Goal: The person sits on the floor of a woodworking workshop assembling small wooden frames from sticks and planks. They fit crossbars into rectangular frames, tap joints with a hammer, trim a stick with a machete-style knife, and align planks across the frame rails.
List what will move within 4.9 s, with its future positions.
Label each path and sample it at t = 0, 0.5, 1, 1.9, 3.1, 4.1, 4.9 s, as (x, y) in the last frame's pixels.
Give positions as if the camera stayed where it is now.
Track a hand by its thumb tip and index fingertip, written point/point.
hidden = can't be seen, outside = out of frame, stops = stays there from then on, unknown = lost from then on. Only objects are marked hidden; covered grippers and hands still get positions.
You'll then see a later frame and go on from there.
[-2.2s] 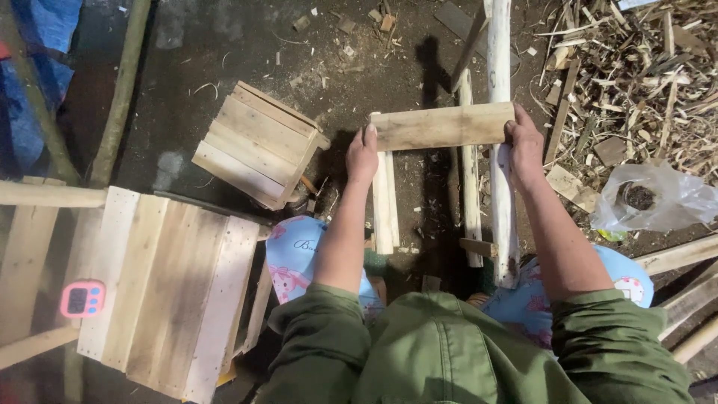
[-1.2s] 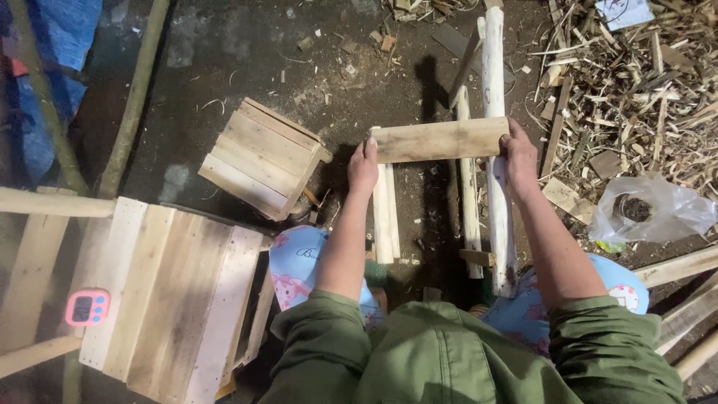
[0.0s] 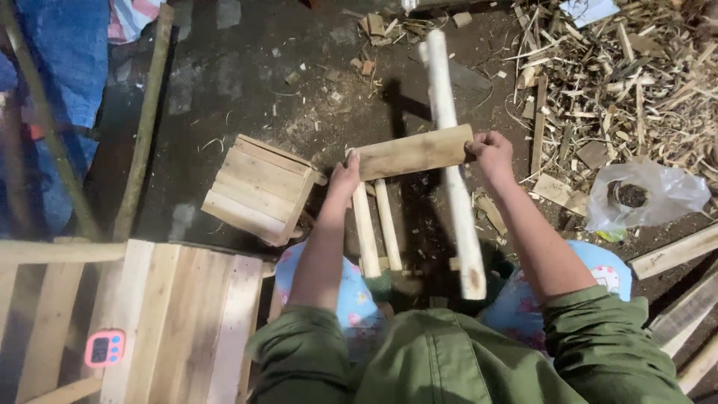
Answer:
short flat wooden plank: (412, 154) (455, 110) (471, 167) (375, 188) (296, 168) (211, 180) (244, 180)
large wooden pole frame: (453, 180) (453, 210) stops
small wooden stick frame: (376, 219) (369, 227) (399, 237) stops
left hand: (355, 150)/(341, 165) (348, 149)/(345, 171) (364, 150)/(350, 133) (357, 168)/(351, 150) (267, 168)/(253, 164) (177, 186)/(157, 187) (224, 179)/(212, 175)
right hand: (467, 143)/(472, 142) (532, 104)/(537, 102) (556, 125)/(563, 118) (649, 294)/(644, 300) (549, 348)/(561, 347) unknown

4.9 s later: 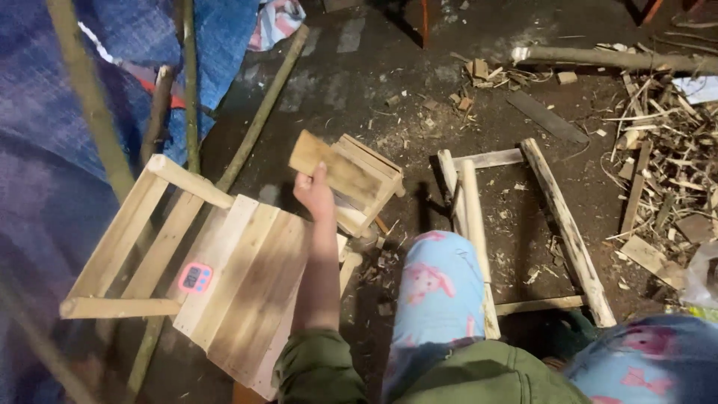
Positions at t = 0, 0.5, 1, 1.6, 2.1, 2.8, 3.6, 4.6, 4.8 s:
short flat wooden plank: (337, 171) (358, 163) (370, 159) (381, 159) stops
curved machete knife: hidden (521, 191) (446, 143) (401, 175) (397, 177) (399, 178) (400, 180) stops
left hand: (322, 165)/(313, 160) (347, 159)/(344, 177) (365, 158)/(363, 155) (377, 164)/(374, 165) (380, 162)/(378, 159) (380, 163)/(379, 160) (381, 161)/(380, 158) (380, 167)/(376, 178) (379, 175)/(376, 184)

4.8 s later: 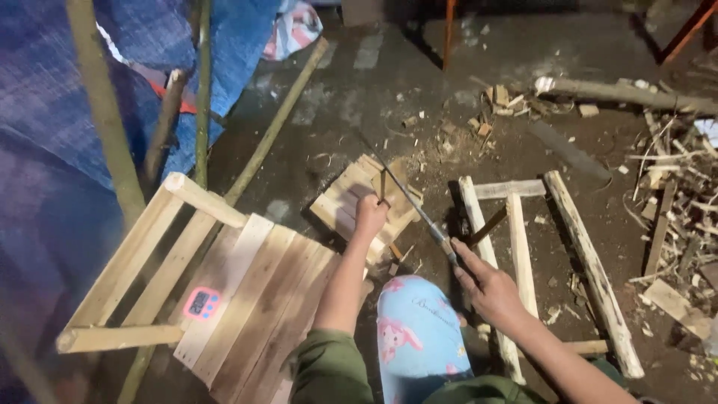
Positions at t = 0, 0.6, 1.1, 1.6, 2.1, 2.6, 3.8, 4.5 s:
short flat wooden plank: (390, 185) (390, 186) (381, 181) (309, 218) (305, 249) (301, 236) (391, 168) (390, 176)
curved machete knife: (438, 232) (442, 237) (438, 234) (393, 268) (374, 282) (381, 283) (446, 228) (441, 229)
left hand: (389, 203)/(385, 212) (390, 201)/(383, 214) (375, 203)/(372, 214) (314, 243)/(299, 271) (309, 269)/(302, 254) (304, 259)/(303, 274) (386, 192)/(382, 203) (387, 202)/(387, 210)
right hand: (457, 273)/(454, 243) (462, 278)/(462, 248) (467, 282)/(463, 248) (441, 317)/(424, 276) (423, 324)/(404, 285) (431, 331)/(414, 289) (465, 274)/(465, 240) (460, 271)/(460, 241)

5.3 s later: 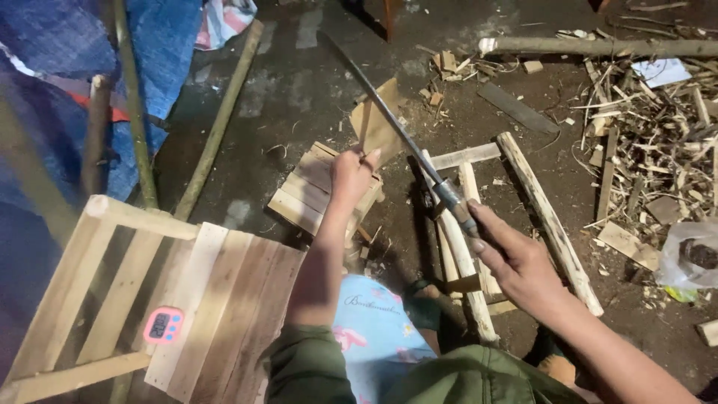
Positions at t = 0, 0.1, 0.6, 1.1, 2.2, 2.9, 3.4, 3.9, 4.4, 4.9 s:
short flat wooden plank: (376, 126) (374, 131) (351, 148) (354, 146) (364, 161) (356, 122) (370, 158) (359, 150) (390, 137) (370, 151)
curved machete knife: (443, 191) (437, 196) (409, 204) (408, 203) (414, 206) (415, 191) (419, 206) (411, 207) (432, 175) (555, 133)
left hand: (376, 154)/(371, 168) (372, 159)/(363, 175) (358, 166)/(352, 181) (357, 169)/(353, 178) (354, 219)/(345, 204) (357, 210)/(343, 191) (357, 211)/(343, 191) (356, 189)/(350, 194) (407, 201)/(402, 211) (376, 204)/(369, 194)
right hand: (475, 245)/(472, 206) (460, 244)/(458, 205) (433, 246)/(431, 213) (432, 243)/(430, 212) (429, 239)/(427, 211) (438, 247)/(437, 220) (433, 238)/(433, 213) (434, 243)/(430, 217) (456, 215)/(453, 190) (570, 204)/(577, 147)

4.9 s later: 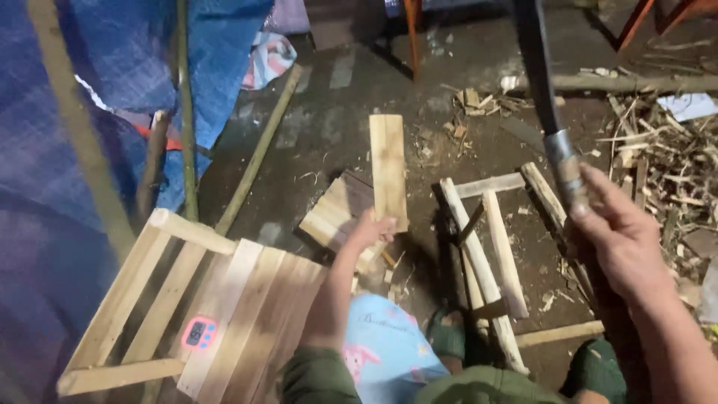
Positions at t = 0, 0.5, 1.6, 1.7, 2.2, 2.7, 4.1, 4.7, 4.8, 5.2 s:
short flat wooden plank: (388, 172) (356, 168) (378, 183) (377, 184) (378, 183) (380, 183) (382, 192) (386, 184) (387, 186) (382, 153)
curved machete knife: (558, 148) (520, 197) (417, 213) (417, 214) (420, 214) (419, 213) (424, 227) (429, 218) (430, 220) (438, 206)
left hand: (394, 222)/(387, 213) (360, 200)/(353, 180) (369, 177)/(372, 184) (370, 178)/(373, 184) (368, 178)/(371, 183) (371, 181)/(373, 184) (386, 209)/(373, 213) (387, 207)/(379, 210) (389, 205)/(379, 210) (377, 186)/(372, 196)
right hand: (577, 213)/(580, 161) (541, 260)/(542, 215) (438, 250)/(438, 222) (438, 250)/(437, 221) (439, 251)/(438, 224) (439, 252)/(438, 223) (444, 264)/(443, 236) (451, 256)/(448, 229) (450, 257)/(449, 229) (457, 246)/(456, 216)

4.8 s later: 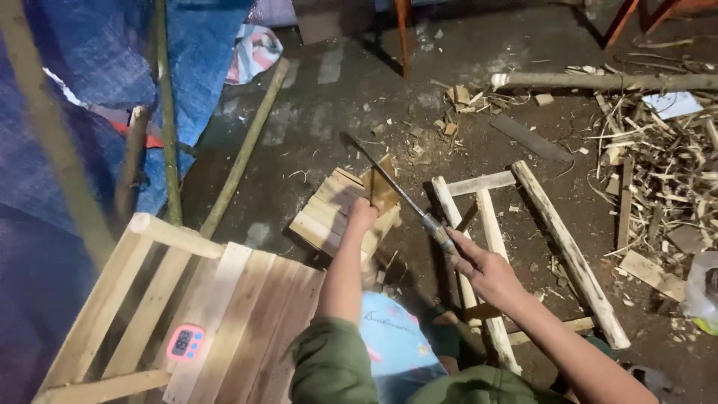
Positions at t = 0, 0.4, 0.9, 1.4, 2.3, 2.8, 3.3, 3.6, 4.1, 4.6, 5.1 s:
short flat wooden plank: (381, 185) (378, 152) (384, 179) (389, 185) (393, 197) (409, 208) (462, 228) (467, 227) (461, 235) (477, 244) (551, 269)
curved machete knife: (430, 223) (439, 209) (436, 231) (439, 236) (651, 386) outside outside outside outside outside hidden
left hand: (383, 205)/(373, 210) (373, 186)/(367, 196) (379, 211)/(368, 211) (388, 212)/(379, 219) (377, 221)/(371, 212) (408, 238)/(412, 227) (457, 256)/(458, 247) (462, 258)/(462, 250) (457, 260)/(457, 253) (475, 271)/(472, 261) (550, 295)/(544, 282)
right hand: (450, 261)/(449, 232) (459, 251)/(457, 220) (453, 267)/(450, 241) (460, 275)/(459, 247) unknown

